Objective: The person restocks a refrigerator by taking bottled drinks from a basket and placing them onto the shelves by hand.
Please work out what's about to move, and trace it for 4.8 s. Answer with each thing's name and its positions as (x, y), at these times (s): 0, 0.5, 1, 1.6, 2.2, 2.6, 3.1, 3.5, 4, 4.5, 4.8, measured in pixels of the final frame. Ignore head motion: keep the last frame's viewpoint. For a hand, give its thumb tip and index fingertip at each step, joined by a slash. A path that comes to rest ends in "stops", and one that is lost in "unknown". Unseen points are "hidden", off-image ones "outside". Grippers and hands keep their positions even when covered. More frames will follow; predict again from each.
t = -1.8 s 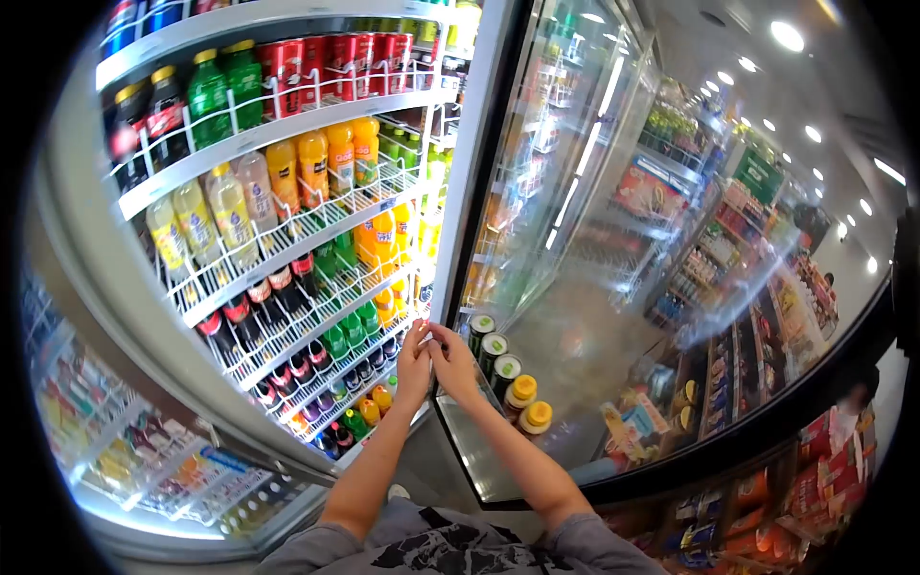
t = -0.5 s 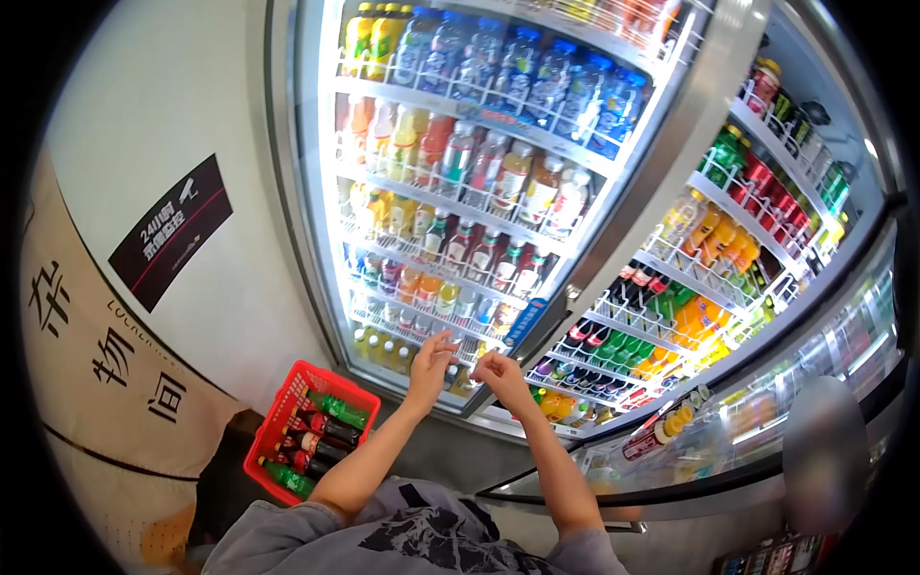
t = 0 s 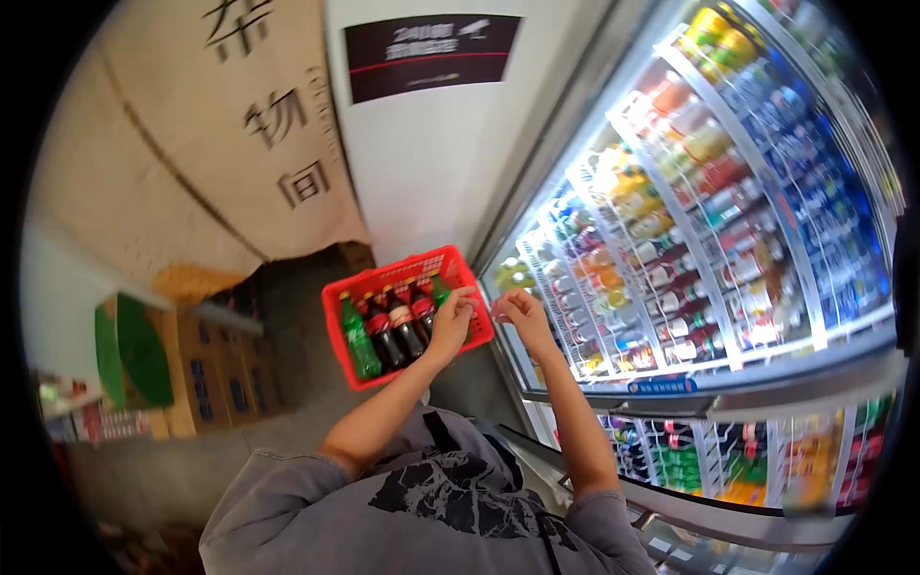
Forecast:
glass refrigerator door: (733, 543) (733, 543) (733, 543) (733, 543) (733, 543) (733, 543) (733, 543) (733, 543) (770, 526) (750, 526) outside
green Sprite bottle with yellow cap: (358, 339) (358, 339) (358, 339) (352, 330) (378, 311) (455, 294) (657, 373) (696, 423) (644, 446) (597, 442) (598, 505)
left hand: (468, 305)/(471, 289) (387, 377)/(383, 362) (345, 352)/(340, 337) (361, 371)/(356, 357) (386, 346)/(371, 324) (461, 331)/(452, 289) (638, 392)/(639, 355) (668, 435)/(680, 405) (614, 456)/(634, 423) (568, 459)/(593, 421) (570, 513)/(597, 481)
right hand: (501, 303)/(500, 304) (433, 358)/(423, 359) (391, 319)/(387, 318) (349, 346)/(365, 333) (375, 328)/(388, 313) (455, 315)/(467, 288) (637, 388)/(653, 359) (711, 458)/(718, 461) (689, 420)/(687, 439) (684, 463)/(659, 471) (638, 533)/(607, 528)

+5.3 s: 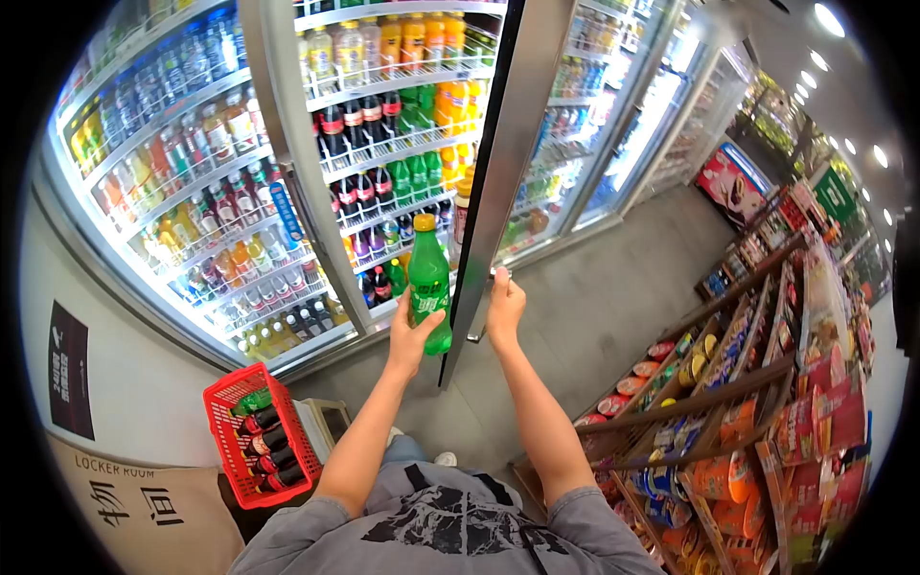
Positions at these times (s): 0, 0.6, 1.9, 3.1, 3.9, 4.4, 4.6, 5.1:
glass refrigerator door: (500, 172) (615, 202) (645, 161) stops
green Sprite bottle with yellow cap: (428, 285) (530, 274) (422, 111) (416, 100) (412, 113) stops
left hand: (443, 313)/(422, 282) (535, 298)/(522, 272) (416, 120)/(413, 114) (410, 114)/(404, 109) (411, 136)/(407, 124) (428, 152)/(431, 139) (434, 163)/(435, 150) (356, 223)/(351, 203)
right hand: (500, 269)/(491, 292) (582, 306)/(582, 304) (427, 126)/(436, 118) (416, 116)/(428, 107) (424, 137)/(437, 122) (445, 152)/(446, 145) (457, 165)/(456, 157) (407, 187)/(403, 177)

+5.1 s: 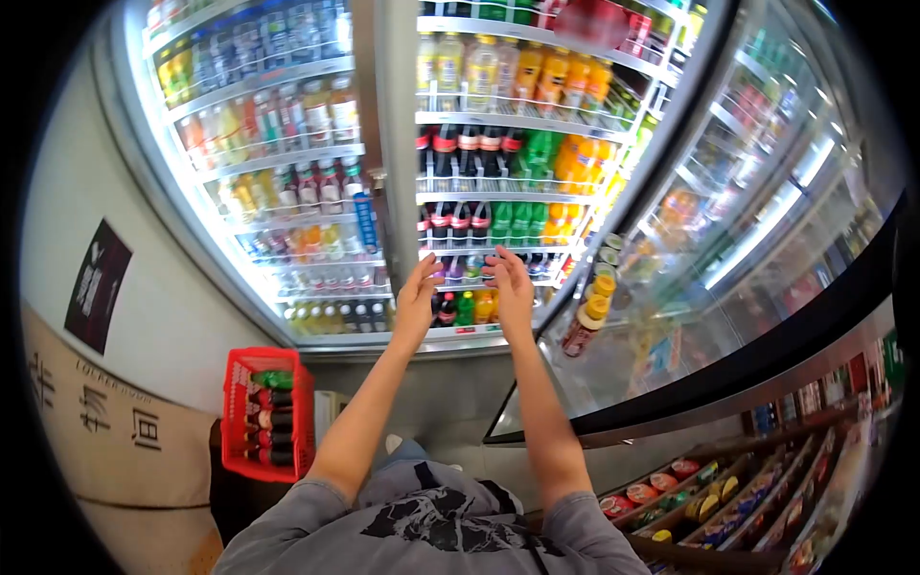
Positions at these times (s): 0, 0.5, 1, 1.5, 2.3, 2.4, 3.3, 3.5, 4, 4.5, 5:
green Sprite bottle with yellow cap: (273, 379) (273, 379) (273, 379) (273, 379) (269, 379) (273, 379) (263, 381) (246, 373) (241, 365) (265, 321) (337, 293)
left hand: (430, 283)/(432, 257) (280, 325)/(277, 307) (203, 361)/(205, 351) (215, 403)/(217, 396) (259, 388)/(276, 389) (261, 387)/(278, 387) (269, 390)/(273, 396) (263, 386)/(266, 396) (249, 381)/(245, 372) (265, 337)/(270, 330) (336, 310)/(343, 304)
right hand: (498, 266)/(498, 250) (343, 269)/(340, 254) (234, 298)/(232, 291) (220, 338)/(216, 336) (254, 377)/(249, 369) (257, 379)/(249, 370) (244, 384)/(243, 373) (227, 370)/(229, 364) (220, 340)/(228, 342) (247, 288)/(251, 290) (336, 284)/(338, 265)

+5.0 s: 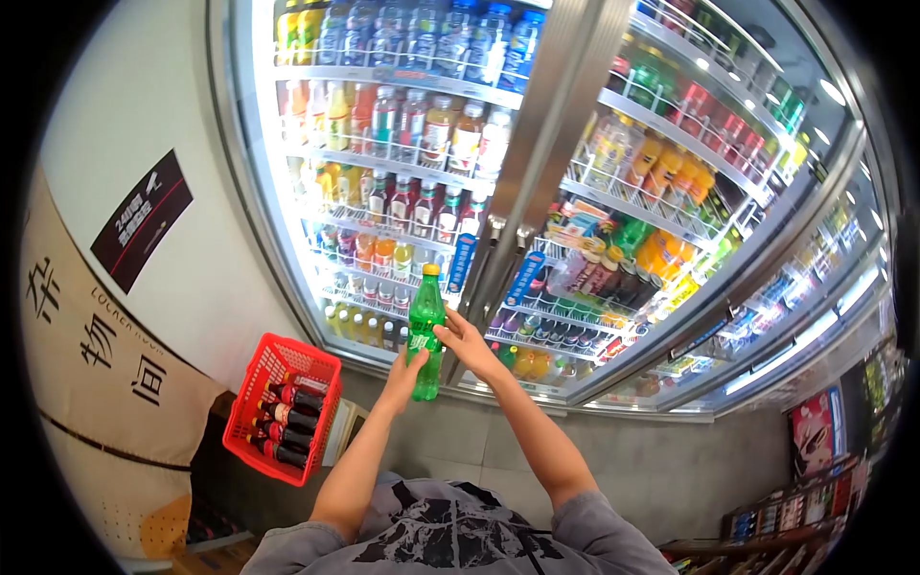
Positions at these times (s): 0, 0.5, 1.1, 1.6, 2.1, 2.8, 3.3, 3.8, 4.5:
glass refrigerator door: (640, 230) (640, 230) (629, 215) (630, 223) (648, 256) (714, 389) (756, 457) (769, 416) (769, 416)
green Sprite bottle with yellow cap: (425, 332) (461, 313) (448, 282) (446, 297) (465, 315) (559, 433) (608, 455) (622, 362) (637, 290)
left hand: (424, 351)/(427, 344) (464, 333)/(466, 331) (443, 298)/(449, 298) (438, 311)/(444, 308) (459, 338)/(466, 334) (547, 460)/(555, 451) (599, 471)/(603, 469) (614, 359)/(620, 368) (637, 298)/(629, 283)
right hand: (436, 328)/(437, 306) (516, 290)/(518, 280) (494, 240)/(508, 264) (496, 242)/(508, 268) (535, 321)/(519, 345) (629, 492)/(605, 498) (667, 564)/(673, 559) (634, 373)/(637, 364) (644, 299)/(651, 295)

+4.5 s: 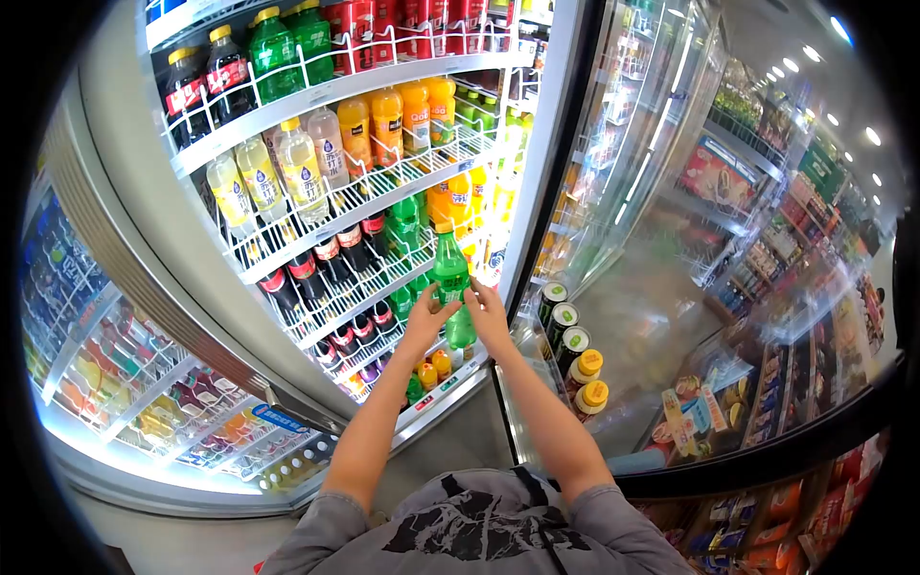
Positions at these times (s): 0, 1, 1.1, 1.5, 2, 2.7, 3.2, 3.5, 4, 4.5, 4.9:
green Sprite bottle with yellow cap: (453, 285) (443, 198) (442, 200) (441, 202) (432, 211) (433, 218) (433, 218) (433, 218) (433, 218) (433, 218) hidden
left hand: (457, 303)/(439, 286) (441, 220)/(426, 194) (439, 220)/(425, 197) (440, 232)/(427, 216) (436, 243)/(420, 222) (450, 298)/(446, 279) (494, 378)/(491, 352) (461, 464)/(450, 438) (315, 562)/(295, 544) outside/(255, 563) outside
right hand: (466, 294)/(472, 277) (442, 216)/(454, 193) (441, 218)/(454, 194) (440, 219)/(447, 206) (439, 224)/(448, 215) (468, 297)/(470, 282) (534, 389)/(520, 374) (502, 439)/(487, 431) (374, 505)/(359, 498) (278, 546)/(269, 536) outside

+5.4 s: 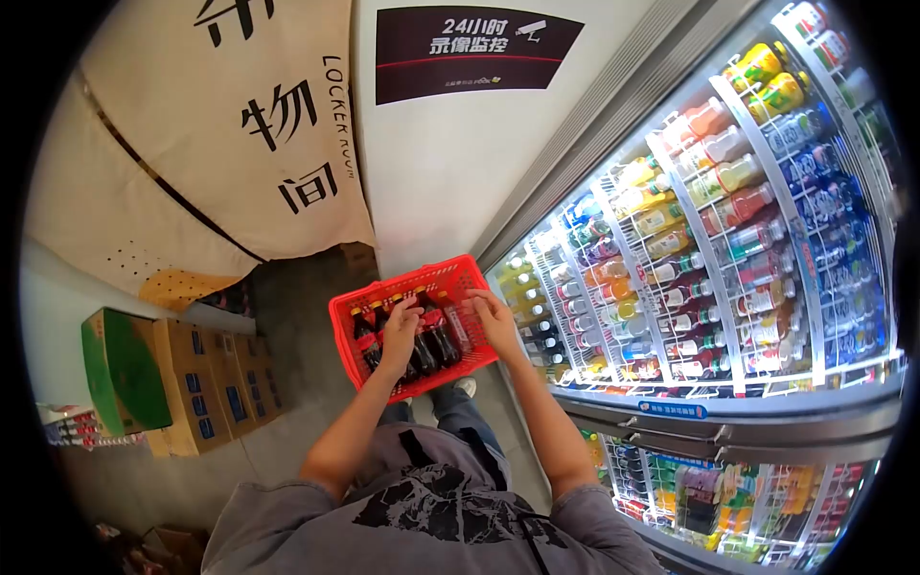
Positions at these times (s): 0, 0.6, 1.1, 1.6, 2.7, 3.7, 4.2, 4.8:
glass refrigerator door: (719, 496) (719, 496) (719, 496) (719, 496) (719, 496) (719, 496) (744, 496) (728, 499)
cola bottle with red label and yellow cap: (437, 328) (437, 328) (434, 325) (442, 321) (576, 406) (654, 466) (662, 459) (642, 452)
left hand: (414, 315)/(416, 300) (432, 341)/(425, 333) (435, 345)/(430, 337) (439, 349)/(428, 337) (557, 434)/(566, 400) (633, 496)/(647, 467) (641, 487)/(658, 457) (624, 480)/(637, 451)
right hand: (476, 300)/(468, 292) (449, 319)/(450, 309) (433, 342)/(442, 326) (438, 338)/(443, 326) (558, 428)/(573, 412) (686, 478)/(698, 480) (707, 447)/(696, 449) (680, 480)/(668, 486)

